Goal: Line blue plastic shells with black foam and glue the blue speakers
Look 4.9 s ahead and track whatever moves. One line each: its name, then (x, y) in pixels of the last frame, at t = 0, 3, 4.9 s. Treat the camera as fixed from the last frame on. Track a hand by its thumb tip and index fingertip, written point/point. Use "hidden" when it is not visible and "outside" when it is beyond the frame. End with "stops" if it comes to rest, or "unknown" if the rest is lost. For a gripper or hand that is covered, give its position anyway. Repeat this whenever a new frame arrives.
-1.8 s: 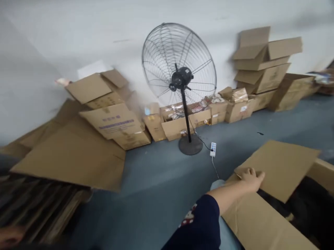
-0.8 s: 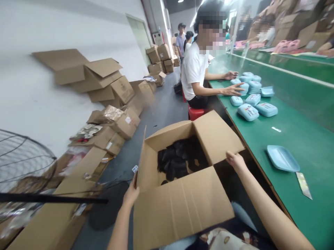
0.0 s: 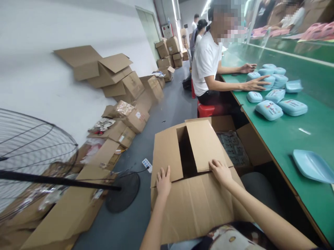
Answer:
large cardboard box with flaps: (190, 179) (192, 157) (180, 175)
stack of black foam sheets: hidden (189, 140) (191, 196)
left hand: (168, 180)/(167, 167) (190, 140)/(191, 140) (193, 201)/(189, 193)
right hand: (214, 168)/(208, 163) (225, 159)/(225, 150) (187, 197)/(192, 188)

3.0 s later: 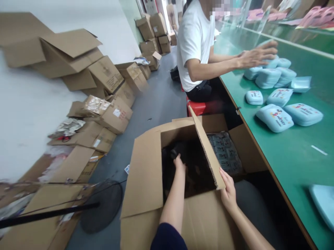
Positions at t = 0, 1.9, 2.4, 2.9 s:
large cardboard box with flaps: (177, 186) (161, 212) (169, 195) (175, 181)
stack of black foam sheets: (176, 151) (176, 241) (174, 246) outside
left hand: (177, 152)/(178, 152) outside/(174, 235) (172, 249)/(173, 242) outside
right hand: (221, 183)/(220, 171) (171, 245)/(178, 225) unknown

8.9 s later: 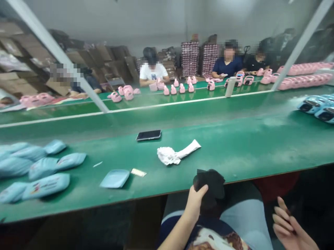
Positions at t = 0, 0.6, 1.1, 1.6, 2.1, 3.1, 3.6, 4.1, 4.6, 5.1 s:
stack of black foam sheets: (210, 186) (192, 201) (149, 197) (131, 215) (168, 191) (173, 175) (179, 173) (192, 179) (191, 177) (195, 179)
black foam sheet: hidden hidden (163, 176) (181, 165) (195, 157) (208, 161) (197, 161) (202, 164) (203, 155) (198, 160)
light blue plastic shell: (115, 179) (115, 179) (115, 179) (152, 171) (186, 163) (196, 154) (196, 160) (197, 160) (198, 155) (197, 158)
left hand: (211, 184)/(210, 180) (184, 203)/(186, 190) (146, 197)/(148, 192) (123, 215)/(123, 210) (176, 185)/(175, 184) (172, 171)/(167, 167) (176, 168)/(174, 166) (188, 175)/(192, 176) (189, 173)/(194, 174) (188, 176)/(193, 177)
right hand: (280, 214)/(271, 199) (195, 204)/(198, 174) (161, 182)/(159, 185) unknown

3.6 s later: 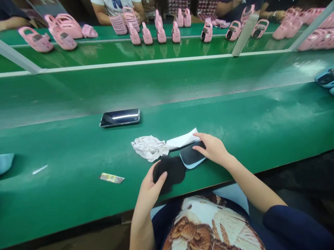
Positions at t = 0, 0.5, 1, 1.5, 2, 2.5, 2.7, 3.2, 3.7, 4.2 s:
stack of black foam sheets: (169, 172) (188, 184) (187, 180) (192, 181) stops
black foam sheet: (193, 153) (200, 158) (203, 150) (194, 152) (195, 150) stops
left hand: (166, 169)/(162, 161) (183, 181)/(187, 177) (185, 176)/(190, 173) (182, 179)/(189, 178) (182, 178)/(191, 179) (182, 179)/(190, 178) (182, 178)/(190, 178) (181, 178)/(190, 177) stops
right hand: (195, 146)/(193, 135) (203, 154)/(202, 144) (205, 148)/(205, 145) (199, 146)/(199, 149) (194, 168)/(190, 158) (194, 169)/(191, 157) (193, 170)/(191, 158) (190, 169)/(187, 157) (186, 170)/(186, 154) (184, 169)/(185, 151)

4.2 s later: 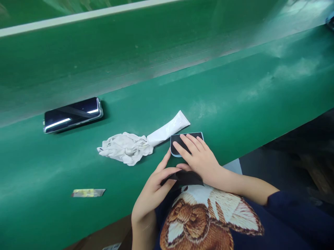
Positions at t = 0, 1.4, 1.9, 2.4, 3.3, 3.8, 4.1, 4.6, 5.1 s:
stack of black foam sheets: (184, 178) (186, 186) (185, 191) (186, 187) (180, 185) (170, 182) (174, 191) (175, 188) (154, 186)
black foam sheet: (186, 144) (189, 152) (192, 158) (218, 120) (217, 118) (224, 124) stops
black foam sheet: hidden hidden hidden hidden hidden hidden hidden (193, 184) (206, 159)
light blue plastic shell: (186, 144) (189, 152) (192, 159) (218, 121) (217, 119) (224, 125) stops
left hand: (173, 176)/(182, 171) (176, 185)/(185, 180) (175, 188)/(184, 185) (172, 185)/(180, 182) (172, 183)/(176, 179) (165, 187)/(159, 172) (173, 199)/(167, 175) (177, 195)/(172, 167) (148, 189)/(147, 172)
right hand: (174, 164)/(173, 144) (191, 165)/(188, 142) (186, 174)/(188, 144) (221, 118)/(220, 112) (215, 128)/(210, 124) (196, 184)/(194, 163) (188, 179)/(185, 169) (201, 179)/(197, 180) (215, 152)/(213, 148)

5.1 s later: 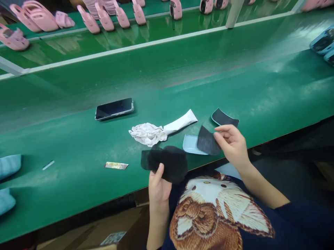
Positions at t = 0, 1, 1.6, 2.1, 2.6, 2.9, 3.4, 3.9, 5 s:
stack of black foam sheets: (165, 162) (157, 164) (158, 165) (156, 168) stops
black foam sheet: (208, 142) (198, 137) (195, 141) (199, 145) (195, 144) stops
left hand: (162, 162)/(161, 152) (154, 164)/(148, 154) (156, 165)/(149, 156) (156, 168)/(150, 163) (156, 169)/(151, 163) (155, 169)/(150, 163) (154, 168)/(149, 163) stops
right hand: (215, 136)/(214, 133) (193, 155)/(192, 143) (199, 137)/(190, 129) (198, 136)/(194, 127) (196, 141)/(193, 135) (190, 158)/(187, 142) (189, 155)/(184, 142) (188, 155)/(184, 143) (208, 140)/(206, 131)

